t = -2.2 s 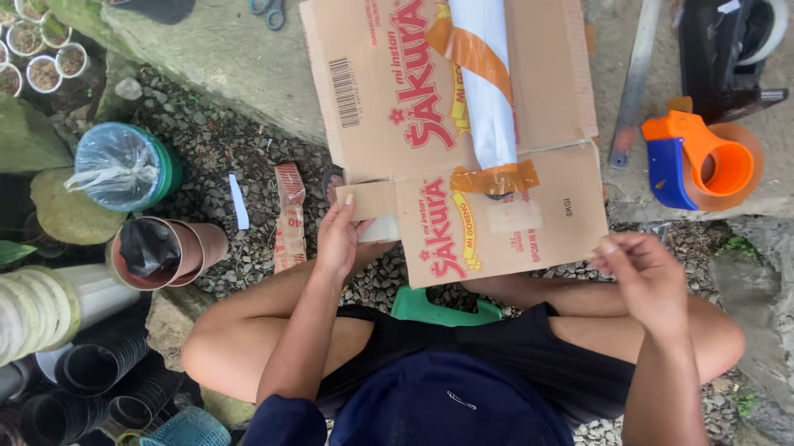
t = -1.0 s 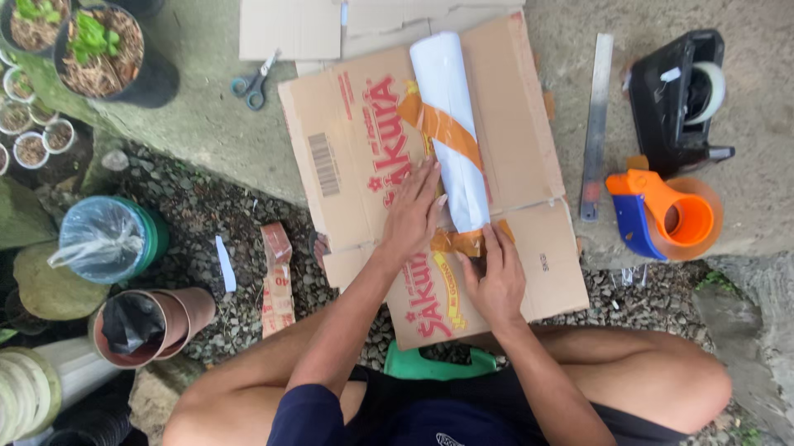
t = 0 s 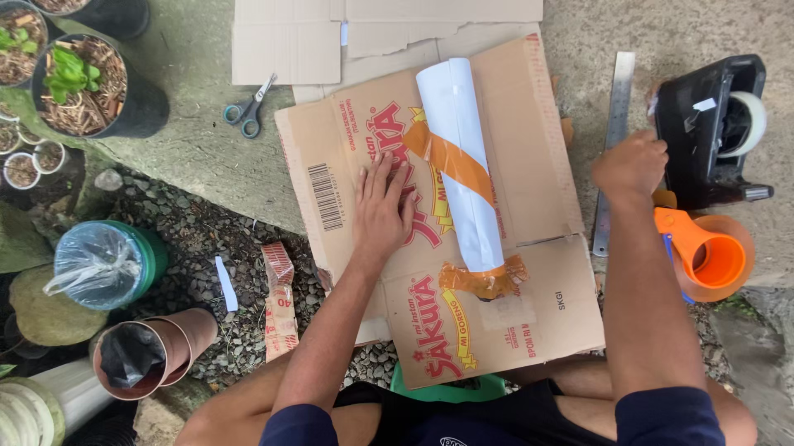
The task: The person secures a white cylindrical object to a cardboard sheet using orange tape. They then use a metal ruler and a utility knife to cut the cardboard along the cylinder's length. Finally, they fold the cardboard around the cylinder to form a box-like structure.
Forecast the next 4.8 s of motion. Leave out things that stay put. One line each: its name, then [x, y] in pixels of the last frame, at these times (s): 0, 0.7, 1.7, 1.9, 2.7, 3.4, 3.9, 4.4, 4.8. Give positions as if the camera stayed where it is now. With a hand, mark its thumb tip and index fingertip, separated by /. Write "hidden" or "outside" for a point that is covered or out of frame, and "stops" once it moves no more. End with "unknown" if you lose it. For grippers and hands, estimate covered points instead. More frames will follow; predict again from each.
metal ruler: [614, 142] [526, 164] [444, 171] [442, 171] [441, 167] [444, 170] [445, 180] [447, 192] [449, 201]
left hand: [411, 195]/[402, 163] [415, 155]/[409, 119] [416, 152]/[410, 117] [417, 154]/[409, 118] [416, 155]/[409, 119] [415, 156]/[408, 121] [415, 154]/[407, 120] [415, 155]/[407, 120] [413, 153]/[401, 119]
right hand: [603, 157]/[645, 142] [526, 172]/[533, 136] [429, 161]/[439, 110] [424, 156]/[437, 107] [425, 156]/[436, 106] [421, 155]/[433, 106] [423, 156]/[433, 112] [438, 178]/[439, 129] [438, 183]/[443, 138]

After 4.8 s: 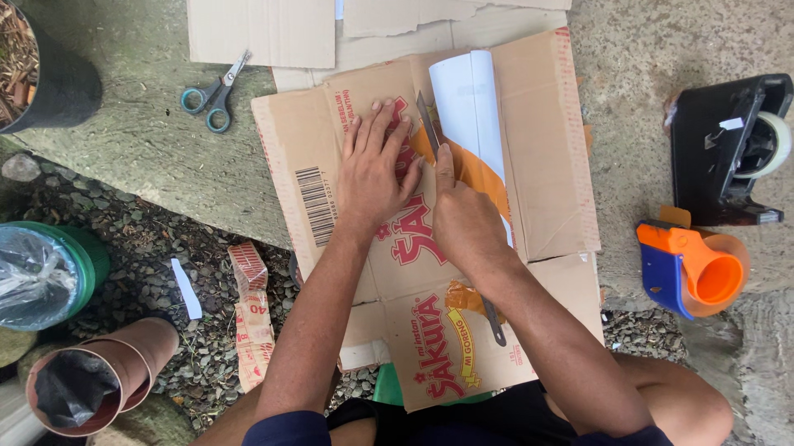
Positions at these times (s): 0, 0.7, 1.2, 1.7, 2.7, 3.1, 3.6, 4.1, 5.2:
metal ruler: [460, 219] [457, 234] [454, 251] [456, 268] [462, 291] [464, 306] [474, 315] [488, 330] [472, 307]
left hand: [418, 161]/[406, 120] [415, 159]/[404, 119] [414, 156]/[403, 118] [412, 152]/[403, 119] [411, 152]/[402, 119] [409, 148]/[401, 116] [413, 150]/[390, 113] [411, 205]/[404, 169] [409, 202]/[403, 167]
right hand: [449, 199]/[455, 146] [449, 220]/[452, 163] [448, 236]/[453, 181] [448, 255]/[455, 197] [454, 286]/[459, 226] [454, 291]/[463, 238] [465, 302]/[478, 250] [474, 300]/[487, 267] [456, 271]/[458, 214]

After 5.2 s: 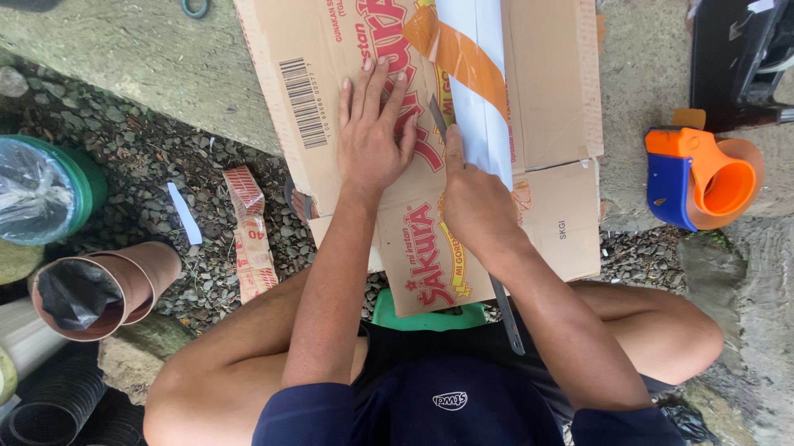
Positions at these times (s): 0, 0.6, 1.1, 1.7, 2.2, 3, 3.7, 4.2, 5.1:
metal ruler: [475, 227] [478, 261] [476, 253] [472, 258] [478, 266] [480, 292] [499, 312] [485, 310] [571, 363]
left hand: [410, 117]/[403, 75] [408, 119]/[405, 78] [407, 118]/[402, 76] [409, 118]/[405, 75] [416, 123]/[406, 77] [416, 119]/[405, 79] [416, 119]/[404, 80] [417, 114]/[405, 75] [398, 225]/[398, 192]
right hand: [459, 190]/[461, 127] [463, 226]/[468, 169] [462, 221]/[470, 159] [458, 219]/[464, 158] [461, 230]/[468, 170] [465, 263]/[470, 201] [480, 275]/[491, 222] [468, 278]/[474, 223] [552, 325]/[555, 312]

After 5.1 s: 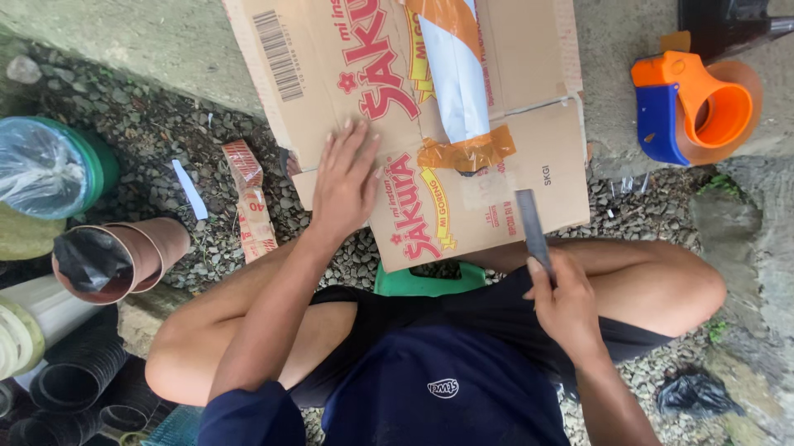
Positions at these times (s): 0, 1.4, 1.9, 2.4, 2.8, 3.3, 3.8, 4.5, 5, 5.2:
Sakura cardboard sheet with taped white roll: [407, 62] [407, 62] [407, 62] [407, 62] [407, 62] [407, 62] [407, 62] [408, 43] [427, 4] [425, 7]
metal ruler: [555, 304] [462, 229] [466, 245] [459, 240] [465, 254] [467, 257] [470, 271] [478, 284] [477, 225] [476, 218]
left hand: [378, 173]/[375, 138] [394, 112]/[392, 71] [393, 111]/[391, 72] [393, 109]/[390, 69] [393, 108]/[390, 68] [393, 109]/[390, 70] [392, 105]/[389, 68] [417, 252]/[420, 200] [418, 203]/[413, 157] [415, 162]/[408, 123]
right hand: [534, 267]/[538, 256] [446, 201]/[446, 137] [443, 228]/[450, 152] [443, 219]/[449, 152] [444, 232]/[448, 162] [443, 235]/[451, 164] [449, 237]/[454, 180] [459, 245]/[459, 189] [462, 187]/[461, 131] [458, 177]/[461, 124]

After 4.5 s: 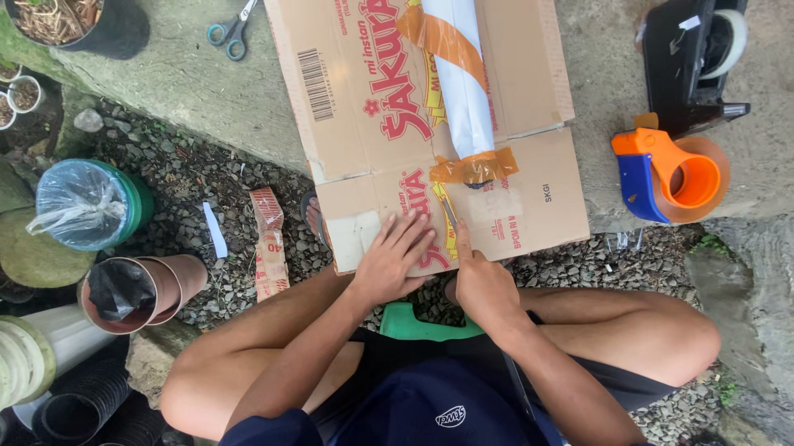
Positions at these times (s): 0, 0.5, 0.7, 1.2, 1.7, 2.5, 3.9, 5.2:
Sakura cardboard sheet with taped white roll: [426, 92] [441, 64] stops
metal ruler: [488, 310] [486, 253] [484, 244] [480, 244] [480, 269] [480, 272] [488, 318] [524, 375]
left hand: [428, 280]/[432, 230] [430, 234]/[426, 191] [427, 195]/[422, 162] [427, 148]/[423, 114] [427, 148]/[425, 114] [426, 149]/[423, 118] [427, 147]/[425, 114] [428, 156]/[431, 131]
right hand: [469, 272]/[468, 220] [470, 218]/[468, 169] [467, 209]/[469, 163] [464, 212]/[470, 164] [466, 236]/[470, 185] [467, 240]/[475, 191] [474, 278]/[477, 225] [497, 323]/[506, 288]

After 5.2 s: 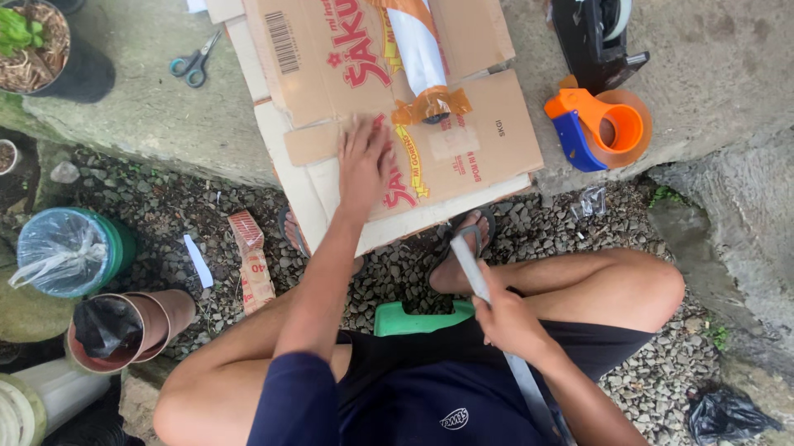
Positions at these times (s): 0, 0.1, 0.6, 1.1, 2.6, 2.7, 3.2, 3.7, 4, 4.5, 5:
Sakura cardboard sheet with taped white roll: [385, 59] [385, 59] [385, 59] [385, 59] [385, 24] [386, 27] [362, 65] [356, 71] [363, 74] [348, 72] [349, 80]
metal ruler: [507, 344] [515, 337] [465, 321] [567, 353] [532, 4] stops
left hand: [387, 156]/[385, 132] [399, 193]/[403, 172] [403, 268]/[406, 252] [395, 273]/[405, 257] [306, 145]/[286, 145] [301, 142]/[290, 144] [262, 154]/[293, 148] [284, 151]/[298, 154] [287, 169]/[311, 162] [287, 172]/[312, 162] [321, 156]/[321, 148]
right hand: [479, 302]/[482, 268] [490, 299]/[491, 284] [443, 314]/[443, 312] [560, 374]/[560, 365] [505, 9]/[517, 13] [503, 12]/[511, 16] [482, 61]/[486, 65] [459, 82]/[457, 60] [426, 109]/[422, 93] [316, 167]/[321, 155] [343, 141]/[352, 107]

